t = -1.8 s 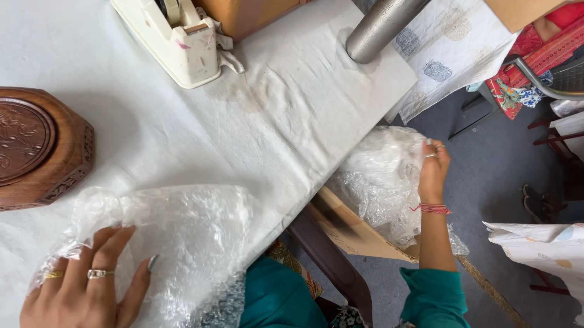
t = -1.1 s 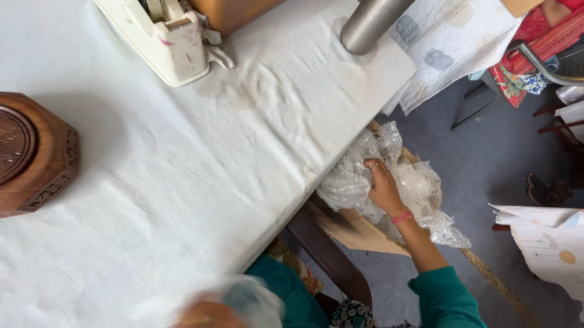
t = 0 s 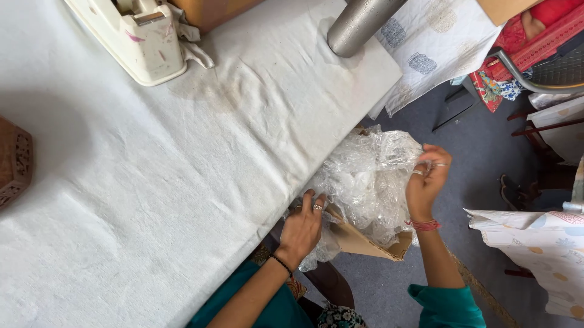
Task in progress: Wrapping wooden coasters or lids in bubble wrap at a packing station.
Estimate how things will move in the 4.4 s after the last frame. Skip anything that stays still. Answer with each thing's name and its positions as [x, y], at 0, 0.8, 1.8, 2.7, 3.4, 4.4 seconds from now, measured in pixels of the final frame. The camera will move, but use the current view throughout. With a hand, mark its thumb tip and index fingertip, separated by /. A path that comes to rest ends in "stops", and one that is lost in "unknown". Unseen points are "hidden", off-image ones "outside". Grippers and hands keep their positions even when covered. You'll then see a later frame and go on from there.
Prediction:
clear bubble wrap sheet: [319, 246] [320, 231] [321, 243] [305, 234] [305, 240] [303, 254]
left hand: [310, 219]/[317, 191] [317, 221]/[317, 207] [321, 197]/[308, 190] [270, 216]/[271, 204] [287, 209]/[289, 207] [290, 219]/[293, 225]
right hand: [419, 169]/[422, 158] [420, 159]/[414, 148] [335, 225]/[338, 214] [405, 164]/[414, 150] [398, 157]/[395, 152] [333, 201]/[326, 189]

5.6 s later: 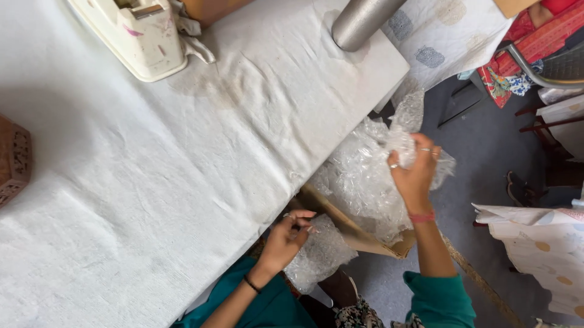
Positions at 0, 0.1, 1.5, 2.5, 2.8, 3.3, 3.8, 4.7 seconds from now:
clear bubble wrap sheet: [318, 253] [315, 254] [316, 255] [288, 259] [283, 260] [303, 278] [285, 281] [278, 275]
bunch of crumpled bubble wrap: [374, 175] [375, 179] [365, 181] [359, 187] [378, 192] [362, 187] [362, 187] [359, 181]
small bubble wrap scrap: hidden hidden hidden hidden hidden [345, 214] [380, 132] hidden
left hand: [307, 231]/[311, 214] [303, 230]/[306, 214] [305, 233]/[309, 222] [268, 234]/[264, 224] [269, 237]/[277, 233] [291, 238]/[290, 236] [260, 241]/[262, 238] [262, 237]/[266, 237]
right hand: [380, 156]/[397, 139] [363, 162]/[371, 146] [374, 172]/[375, 167] [369, 163]/[371, 150] [333, 174]/[325, 155] [382, 203]/[375, 191] [369, 154]/[376, 139] [350, 156]/[362, 150]

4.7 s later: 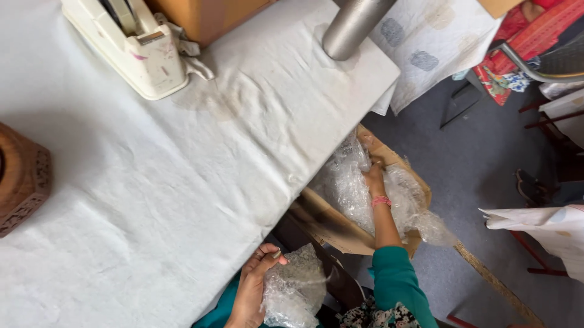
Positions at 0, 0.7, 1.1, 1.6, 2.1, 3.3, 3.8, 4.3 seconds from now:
clear bubble wrap sheet: [294, 288] [291, 289] [292, 291] [298, 292] outside outside outside outside
bunch of crumpled bubble wrap: [370, 190] [379, 198] [382, 198] [384, 198] [368, 237] stops
left hand: [276, 250]/[280, 250] [274, 254]/[277, 253] [274, 255]/[277, 254] [274, 258]/[277, 254] outside outside outside outside
right hand: [360, 164]/[372, 158] [326, 167]/[325, 157] [357, 166]/[355, 159] [374, 163]/[368, 157] [515, 179]/[526, 177] [26, 247]/[37, 238] [33, 197]/[43, 191] outside

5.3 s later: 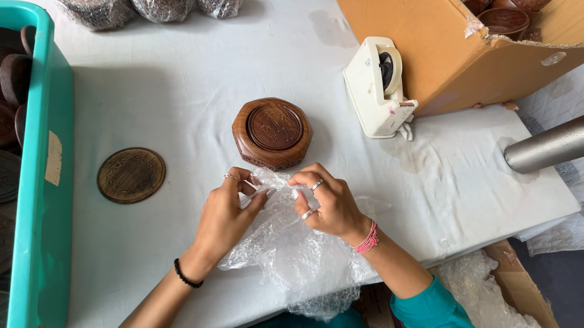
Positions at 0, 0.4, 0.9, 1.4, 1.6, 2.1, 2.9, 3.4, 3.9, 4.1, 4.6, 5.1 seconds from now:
clear bubble wrap sheet: [297, 244] [294, 240] [298, 235] [299, 233] [295, 223] [287, 217] [297, 256] [300, 253] [303, 251] [300, 237] [285, 230] [285, 226]
left hand: [267, 194]/[252, 180] [257, 186]/[255, 186] [260, 178]/[256, 187] [252, 220]/[247, 220] [238, 187]/[252, 186] [182, 154]/[238, 145] [277, 210]/[282, 209] [273, 209]/[282, 202] [259, 191]/[264, 200] [249, 183]/[257, 188] [220, 168]/[235, 167] [205, 157]/[224, 170]
right hand: [300, 189]/[294, 180] [300, 175]/[299, 170] [325, 153]/[321, 156] [339, 145]/[335, 146] [345, 139]/[340, 140] [336, 137]/[332, 138] [288, 199]/[264, 191] [290, 196]/[272, 188] [306, 179]/[308, 189] [317, 159]/[317, 170] [316, 156]/[301, 168] [310, 160]/[304, 166]

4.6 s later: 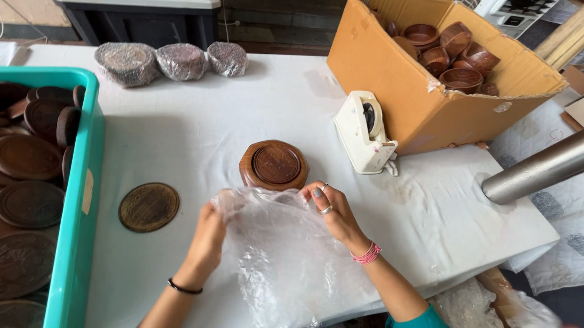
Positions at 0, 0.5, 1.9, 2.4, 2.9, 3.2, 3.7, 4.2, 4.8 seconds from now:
clear bubble wrap sheet: [292, 255] [292, 253] [323, 281] [292, 267] [283, 257] [288, 259] [286, 265] [287, 259] [289, 255]
left hand: [235, 201]/[248, 200] [221, 193]/[237, 204] [293, 242]/[291, 220] [255, 204]/[261, 210] [219, 186]/[237, 199] [220, 196]/[231, 189] [232, 188]/[240, 192] [213, 176]/[222, 184] [215, 179]/[220, 191]
right hand: [316, 188]/[304, 199] [312, 192]/[306, 197] [294, 224]/[290, 219] [303, 212]/[300, 213] [315, 193]/[314, 201] [316, 189]/[318, 197] [310, 196]/[314, 197] [314, 191]/[318, 196] [322, 194]/[334, 199]

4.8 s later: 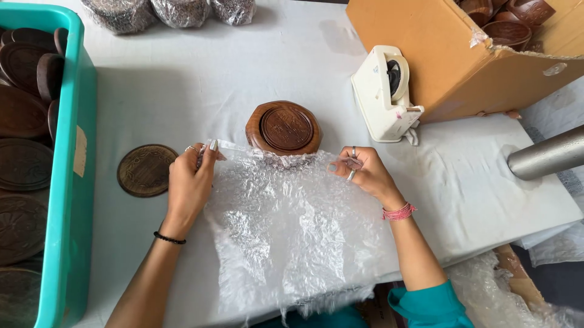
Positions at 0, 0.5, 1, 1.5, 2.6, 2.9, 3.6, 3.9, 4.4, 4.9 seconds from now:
clear bubble wrap sheet: [292, 228] [311, 228] [342, 253] [335, 257] [379, 245] [336, 240] [318, 236] [295, 244] [301, 242] [261, 257]
left hand: [213, 144]/[220, 158] [227, 160]/[210, 142] [315, 238]/[307, 191] [295, 220]/[301, 199] [229, 169]/[224, 155] [318, 221]/[298, 165] [265, 167]/[275, 164] [256, 168]/[263, 162] [249, 171]/[252, 169] [245, 180]/[244, 170]
right hand: [331, 166]/[342, 171] [343, 151]/[341, 162] [323, 171]/[320, 170] [342, 189]/[325, 168] [355, 149]/[346, 138] [347, 149]/[326, 133] [350, 182]/[375, 137] [337, 186]/[319, 168] [349, 173]/[343, 158] [347, 192]/[308, 186]

